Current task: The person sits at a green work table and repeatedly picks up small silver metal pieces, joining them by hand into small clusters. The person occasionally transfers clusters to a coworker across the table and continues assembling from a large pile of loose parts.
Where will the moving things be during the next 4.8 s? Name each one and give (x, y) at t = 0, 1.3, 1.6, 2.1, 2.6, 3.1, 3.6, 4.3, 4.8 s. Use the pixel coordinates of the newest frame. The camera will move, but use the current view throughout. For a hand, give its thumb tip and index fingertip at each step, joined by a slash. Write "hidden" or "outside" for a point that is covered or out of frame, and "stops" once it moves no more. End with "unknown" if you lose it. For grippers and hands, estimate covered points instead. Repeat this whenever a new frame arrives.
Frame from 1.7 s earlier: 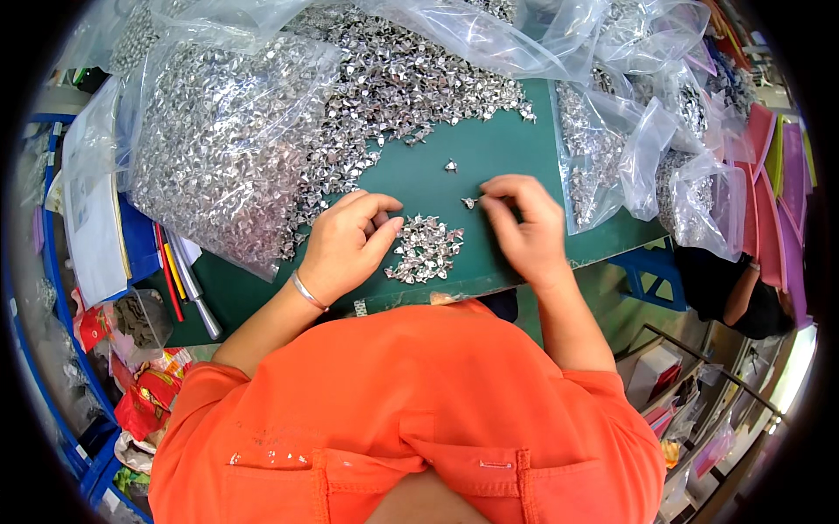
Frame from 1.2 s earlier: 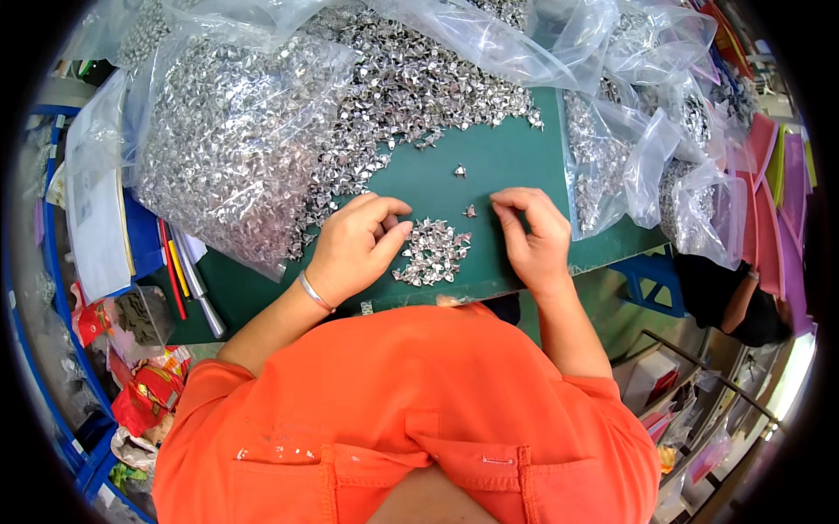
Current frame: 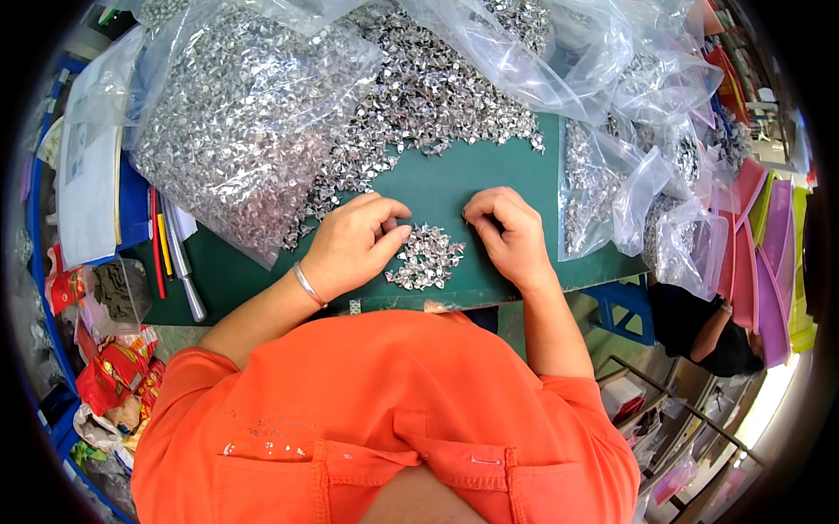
left hand: (402, 230)/(403, 216) (429, 197)/(443, 184) (414, 205)/(425, 191) (410, 213)/(422, 195) (408, 217)/(424, 195) (409, 216)/(423, 196) (414, 216)/(426, 195) (422, 194)/(427, 189) (431, 204)/(433, 193)
right hand: (471, 215)/(473, 209) (478, 196)/(475, 183) (487, 221)/(485, 212) (470, 234)/(470, 227) (492, 210)/(493, 202) (477, 208)/(482, 202) (483, 221)/(479, 217) (454, 190)/(454, 187) (462, 205)/(466, 197)

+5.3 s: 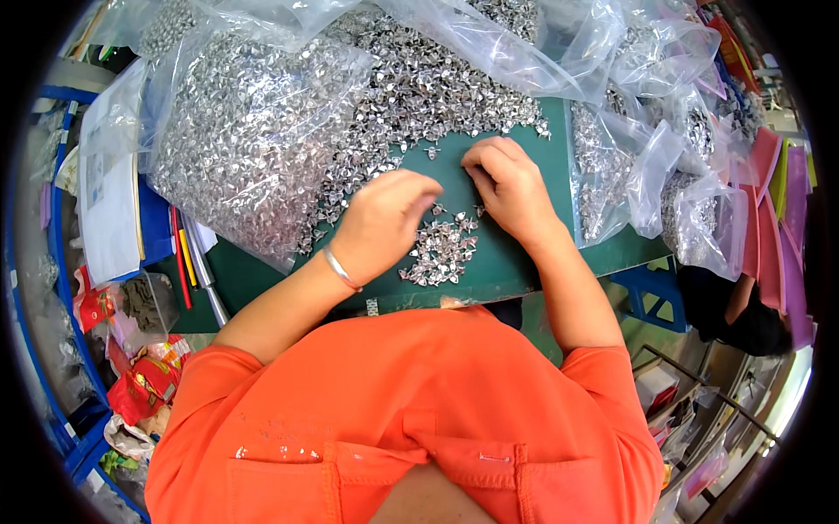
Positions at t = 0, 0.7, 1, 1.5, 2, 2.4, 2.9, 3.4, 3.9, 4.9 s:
small silver metal piece: (465, 164) (462, 219) hidden hidden hidden hidden hidden hidden hidden hidden
left hand: (427, 199)/(434, 191) (423, 161)/(433, 152) (430, 178)/(441, 174) (399, 189)/(410, 172) (417, 210)/(431, 193) (410, 193)/(420, 176) (427, 195)/(435, 181) (424, 202)/(432, 188) (522, 418)/(538, 375) outside/(651, 504)
right hand: (474, 169)/(471, 164) (481, 211)/(477, 204) (496, 208)/(492, 202) (451, 195)/(446, 182) (463, 195)/(462, 187) (483, 198)/(479, 197) (467, 193)/(466, 182) (552, 203)/(550, 196) (452, 200)/(445, 194) (486, 203)/(480, 190)

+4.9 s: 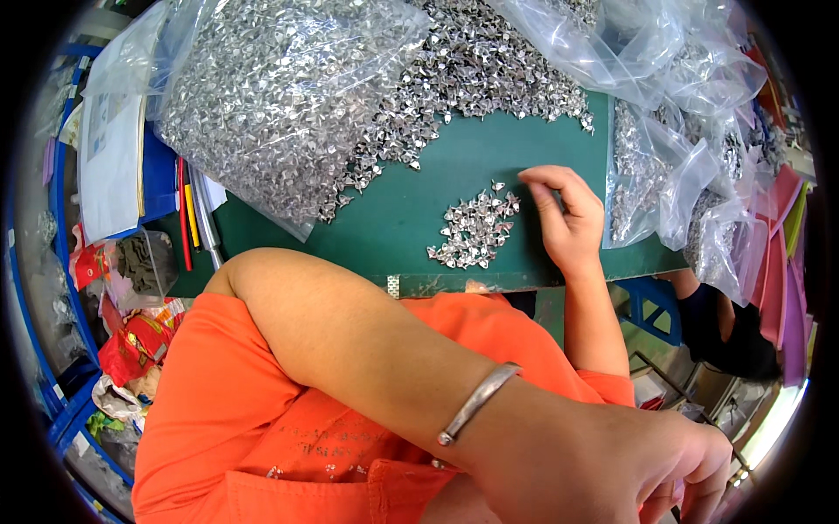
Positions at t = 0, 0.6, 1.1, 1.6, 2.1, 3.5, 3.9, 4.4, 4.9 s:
small heap of silver metal pieces: (475, 229) (454, 194) hidden hidden hidden hidden hidden hidden hidden
left hand: outside/(681, 512) (403, 171)/(392, 180) (405, 223)/(397, 205) (446, 220)/(450, 206) (470, 214)/(477, 186) unknown
right hand: (525, 189)/(523, 174) (442, 211)/(437, 197) outside (481, 228)/(483, 200) (478, 241)/(474, 204) (502, 154)/(498, 145) (425, 172)/(413, 147) (449, 178)/(440, 158) (445, 195)/(443, 174)

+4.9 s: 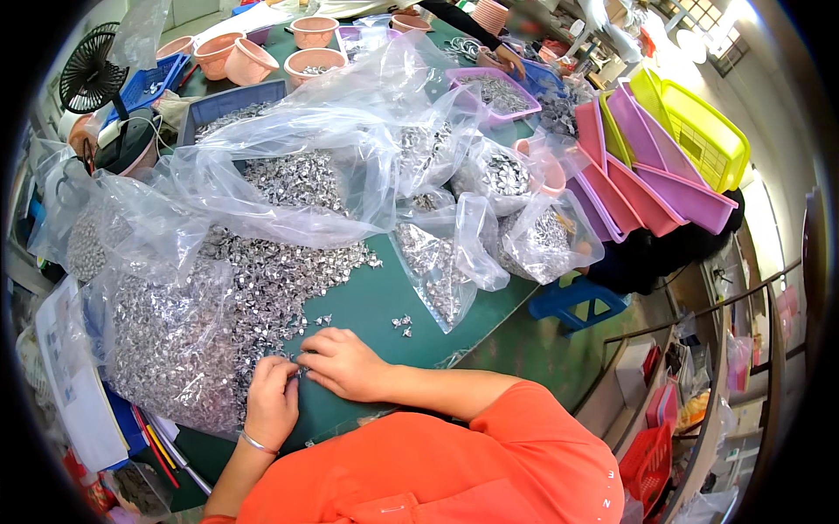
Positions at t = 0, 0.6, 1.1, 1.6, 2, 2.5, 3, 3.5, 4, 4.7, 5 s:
small silver metal piece: hidden hidden (308, 368) (314, 372) (324, 382) (332, 388) (321, 385) (321, 385) (325, 386) stops
small silver metal piece: hidden hidden hidden (344, 358) (341, 361) (351, 380) (350, 380) (350, 377) (348, 381) stops
left hand: (297, 386)/(297, 368) (295, 368)/(297, 354) (289, 372)/(293, 359) (311, 384)/(311, 368) (306, 385)/(308, 372) (330, 393)/(330, 384) (316, 390)/(314, 381) (307, 377)/(307, 372) (330, 390)/(327, 377) (321, 355)/(320, 346) (321, 364)/(320, 360)
right hand: (313, 372)/(303, 359) (312, 360)/(299, 345) (344, 348)/(327, 340) (363, 353)/(350, 343) (351, 362)/(342, 349) (364, 374)/(358, 368) (358, 384)/(350, 376) (372, 358)/(365, 352) (354, 381)/(347, 376) (360, 342)/(354, 336) (347, 360)/(339, 352)

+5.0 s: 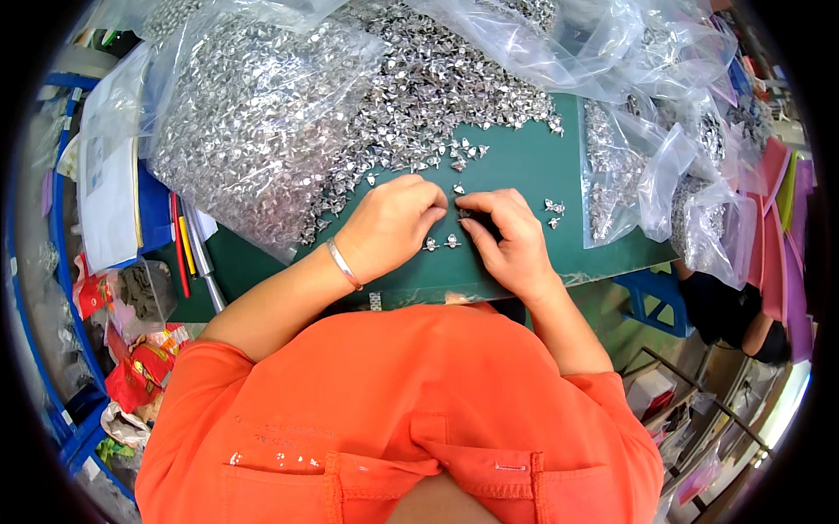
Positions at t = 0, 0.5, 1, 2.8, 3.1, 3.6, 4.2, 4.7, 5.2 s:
small silver metal piece: hidden hidden hidden hidden hidden (442, 199) (438, 206) (445, 243) (445, 241)
left hand: (436, 208)/(438, 202) (429, 208)/(435, 197) (422, 208)/(430, 203) (426, 177)/(435, 164) (433, 186)/(443, 177) (429, 190)/(433, 179) (404, 195)/(411, 185) (436, 257)/(438, 243) (409, 192)/(423, 175)
right hand: (468, 218)/(467, 205) (487, 234)/(480, 228) (486, 236)/(487, 224) (489, 200)/(486, 192) (458, 228)/(460, 218) (501, 211)/(499, 205) (506, 209)/(506, 205) (463, 232)/(458, 221) (511, 183)/(507, 175)

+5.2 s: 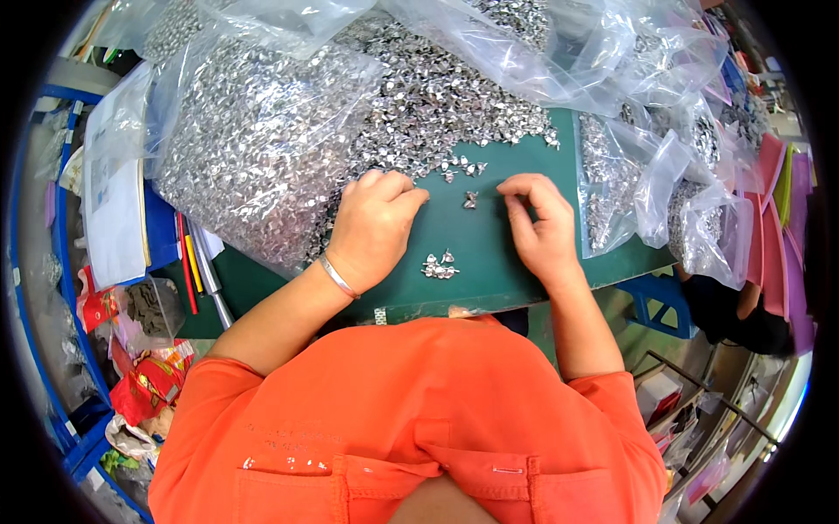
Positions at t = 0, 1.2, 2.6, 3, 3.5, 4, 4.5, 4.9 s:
left hand: (411, 210)/(424, 193) (407, 204)/(416, 196) (408, 216)/(418, 206) (423, 234)/(433, 227) (438, 206)/(441, 201) (436, 213)/(441, 202) (423, 204)/(430, 192) (435, 209)/(435, 201)
right hand: (509, 198)/(505, 191) (506, 217)/(503, 211) (460, 226)/(457, 219) (488, 228)/(484, 220) (471, 211)/(471, 205) (480, 206)/(480, 201) (479, 218)/(478, 212) (479, 225)/(479, 221)

